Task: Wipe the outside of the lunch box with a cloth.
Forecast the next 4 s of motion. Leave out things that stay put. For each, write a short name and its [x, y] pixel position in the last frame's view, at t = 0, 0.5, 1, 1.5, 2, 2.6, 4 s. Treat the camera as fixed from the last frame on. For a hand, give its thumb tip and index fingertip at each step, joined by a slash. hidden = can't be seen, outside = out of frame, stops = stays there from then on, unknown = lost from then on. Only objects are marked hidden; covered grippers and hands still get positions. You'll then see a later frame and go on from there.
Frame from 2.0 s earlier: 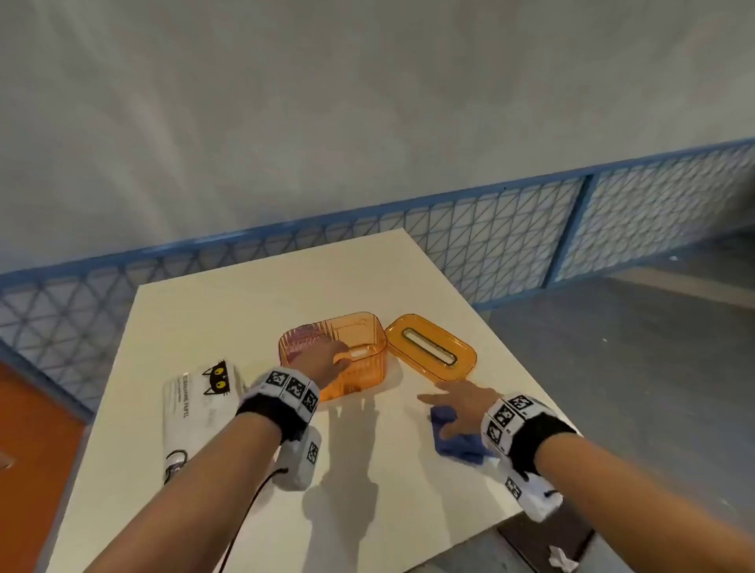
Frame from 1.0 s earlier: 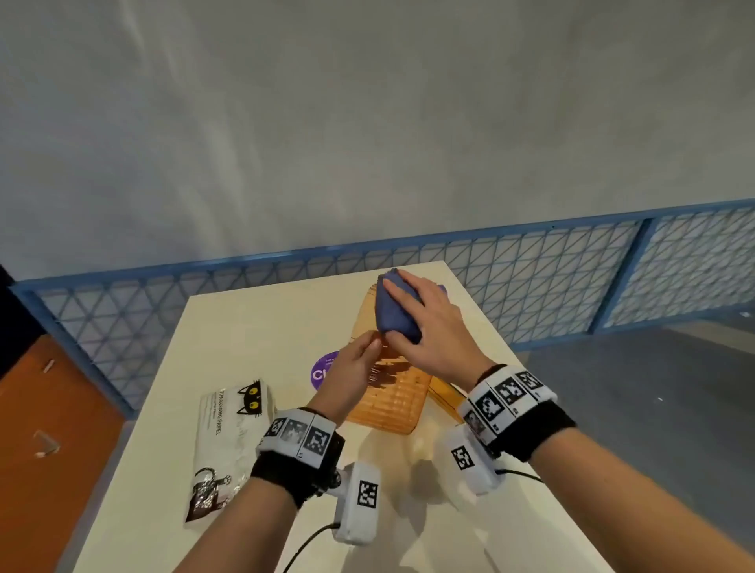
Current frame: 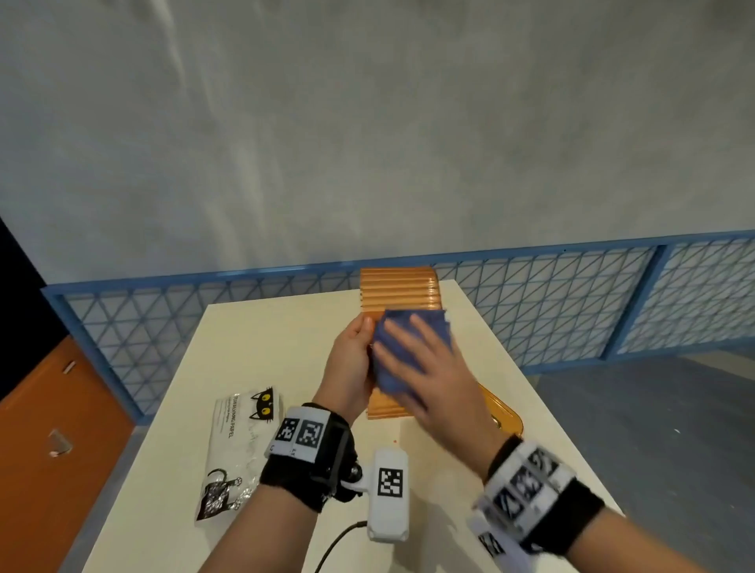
orange ribbed lunch box: [399, 337] [410, 367] [406, 367] [395, 415] [403, 415] [376, 377] [404, 377]
blue cloth: [410, 346] [407, 303] [412, 304] [403, 360] [378, 360] [387, 388] [420, 299]
left hand: [369, 317]/[396, 313] [374, 332]/[399, 331] [380, 341]/[394, 325] [322, 337]/[374, 331] [327, 347]/[382, 344] [333, 345]/[382, 348] [377, 401]/[382, 352]
right hand: [388, 389]/[376, 344] [402, 310]/[392, 279] [406, 311]/[396, 272] [388, 369]/[374, 340] [367, 342]/[351, 326] [374, 422]/[356, 381] [411, 296]/[399, 276]

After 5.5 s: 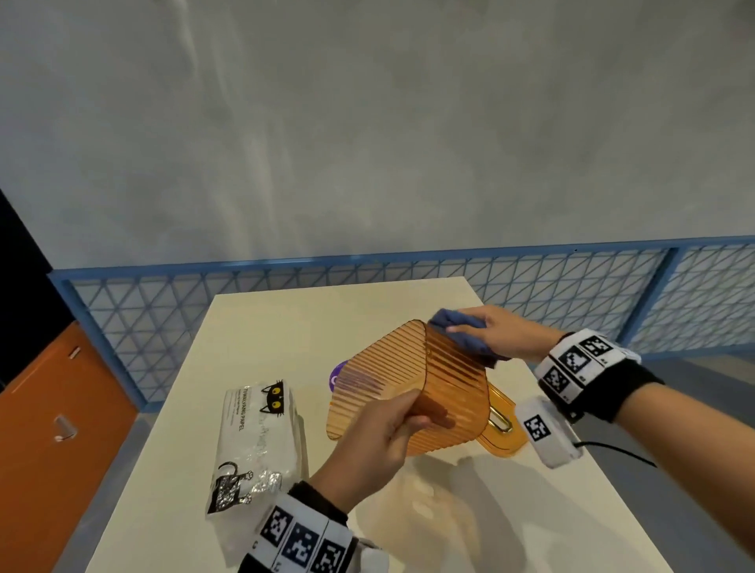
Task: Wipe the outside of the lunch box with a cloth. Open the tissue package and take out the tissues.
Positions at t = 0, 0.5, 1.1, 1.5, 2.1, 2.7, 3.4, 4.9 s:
orange ribbed lunch box: [408, 388] [393, 406] [395, 424] [400, 431] [372, 448] stops
blue cloth: [460, 331] [498, 494] [487, 491] [493, 508] [493, 515] [492, 524] stops
cat-print plastic tissue package: [255, 451] [255, 451] [255, 451] [255, 451] [260, 449] [236, 461] [213, 498] [200, 510]
left hand: [429, 416]/[448, 419] [431, 428]/[442, 422] [434, 443]/[435, 437] [445, 448]/[433, 418] [278, 502]/[253, 442] [202, 477]/[212, 456] [176, 523]/[191, 516] [305, 465]/[274, 451]
right hand: [444, 329]/[435, 331] [492, 485]/[483, 489] [476, 494]/[470, 460] [472, 483]/[456, 454] [315, 436]/[321, 440] [297, 430]/[296, 437] [321, 440]/[321, 459] [452, 418]/[455, 397]

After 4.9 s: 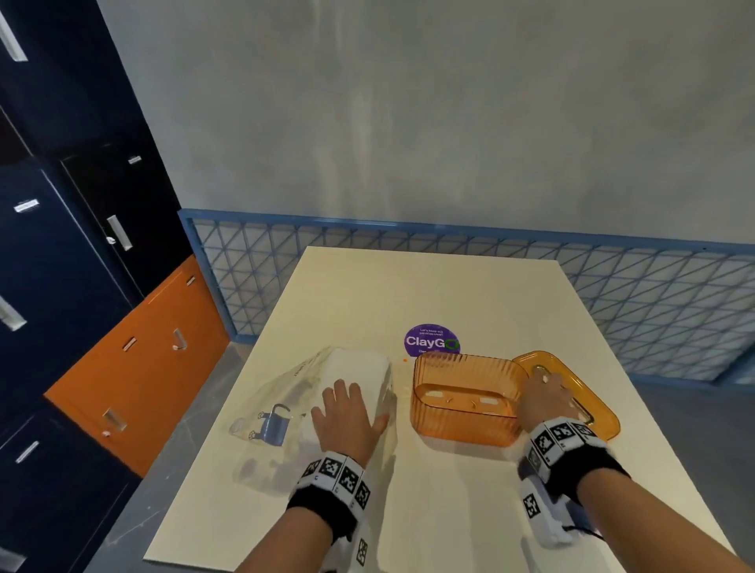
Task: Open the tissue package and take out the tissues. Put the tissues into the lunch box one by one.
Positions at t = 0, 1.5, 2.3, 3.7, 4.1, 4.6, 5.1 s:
white folded tissue: hidden [388, 359] [360, 365] [457, 365] [465, 389] [461, 397] [461, 400]
left hand: [382, 406]/[355, 387] [384, 405]/[383, 379] [316, 371]/[318, 354] [415, 360]/[401, 335] [424, 378]/[427, 343] [432, 391]/[436, 365] [435, 391]/[431, 385]
right hand: [531, 396]/[537, 377] [400, 340]/[393, 340] [390, 371]/[410, 320] [490, 362]/[489, 369] [502, 382]/[502, 382] [491, 384]/[487, 377] [489, 391]/[487, 391]

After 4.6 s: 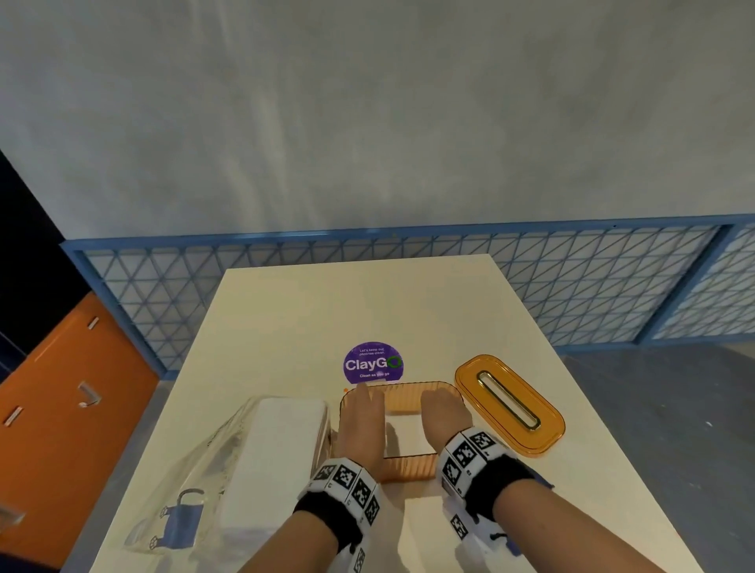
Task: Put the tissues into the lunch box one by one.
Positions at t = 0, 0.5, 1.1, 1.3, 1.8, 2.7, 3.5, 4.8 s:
white folded tissue: [405, 432] [405, 433] [389, 458] stops
white folded tissue: hidden hidden hidden hidden [283, 423] [259, 415] [259, 433] [394, 404]
left hand: [373, 429]/[376, 397] [377, 426]/[373, 417] [315, 443]/[288, 431] [305, 436]/[289, 431] [292, 440]/[292, 436] [291, 469]/[293, 419] [202, 441]/[201, 414] [338, 396]/[324, 360]
right hand: [435, 410]/[430, 400] [434, 417]/[432, 414] [463, 407]/[453, 390] [463, 409]/[452, 389] [466, 409]/[455, 382] [294, 382]/[286, 373] [301, 429]/[302, 370] [431, 386]/[438, 375]

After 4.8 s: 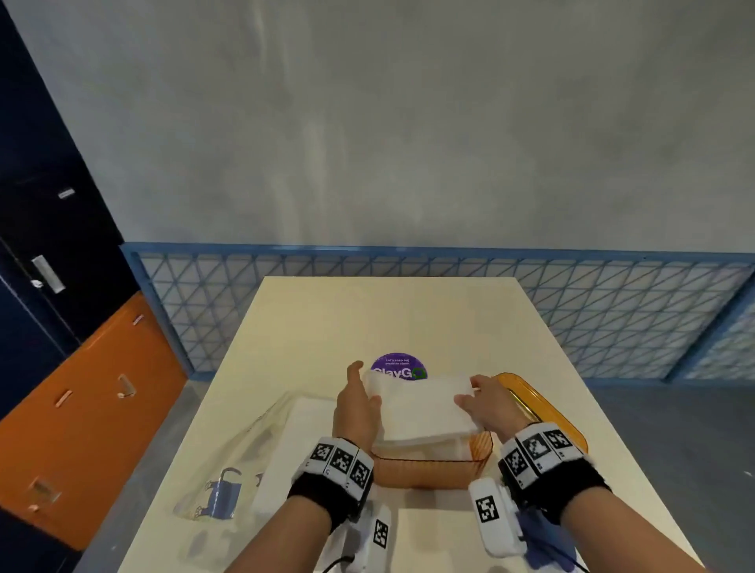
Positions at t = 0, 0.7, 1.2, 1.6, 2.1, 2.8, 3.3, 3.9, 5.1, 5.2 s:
white folded tissue: [422, 406] [430, 430] [431, 433] [420, 446] stops
white folded tissue: hidden hidden hidden hidden hidden [309, 422] [327, 407] [299, 414] [304, 456] [306, 444]
left hand: [370, 395]/[359, 361] [395, 430]/[401, 411] [400, 445]/[402, 430] [363, 402]/[364, 382] [342, 443]/[323, 431] [311, 430]/[315, 419] [315, 457]/[331, 413] [264, 426]/[255, 399] [263, 459]/[259, 439] [262, 450]/[261, 438]
right hand: [458, 394]/[464, 385] [457, 422]/[452, 404] [447, 446]/[443, 423] [481, 398]/[470, 383] [488, 417]/[478, 393] [487, 418]/[477, 393] [343, 361]/[329, 391] [336, 384]/[325, 373] [342, 436]/[339, 423] [342, 426]/[340, 415]

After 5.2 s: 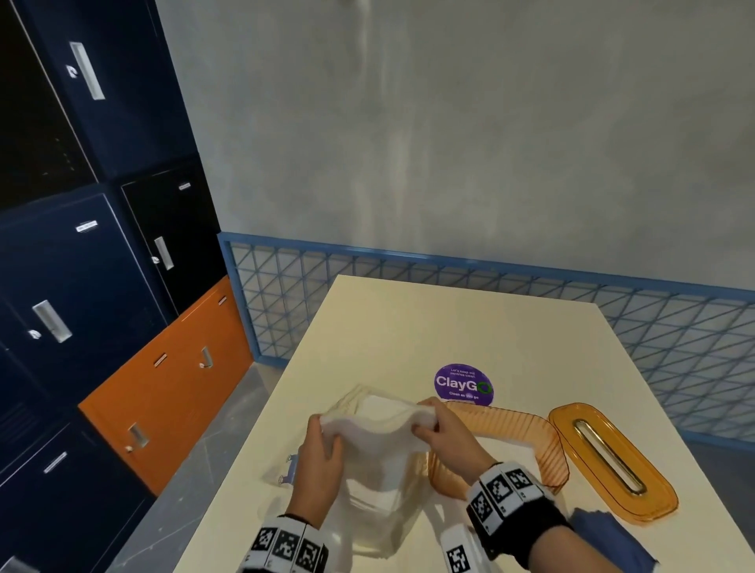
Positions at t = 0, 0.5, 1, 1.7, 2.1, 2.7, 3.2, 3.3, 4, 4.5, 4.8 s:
white folded tissue: [377, 435] [499, 425] [501, 440] [503, 450] [499, 457] stops
white folded tissue: hidden hidden hidden hidden hidden hidden hidden [378, 423] [407, 398] [380, 408] [380, 441]
left hand: [339, 432]/[339, 421] [447, 410]/[439, 397] [453, 459]/[455, 422] [465, 459]/[468, 443] [418, 413]/[413, 395] [404, 440]/[384, 427] [385, 451]/[381, 424] [380, 446]/[380, 423] [396, 453]/[428, 412] [346, 422]/[340, 397] [336, 441]/[339, 422]
right hand: [412, 424]/[411, 413] [529, 418]/[533, 414] [530, 443]/[530, 426] [511, 457]/[503, 447] [548, 426]/[541, 401] [563, 447]/[549, 417] [563, 449]/[549, 417] [564, 450]/[548, 417] [431, 380]/[424, 375] [416, 397]/[404, 374] [421, 439]/[416, 418]

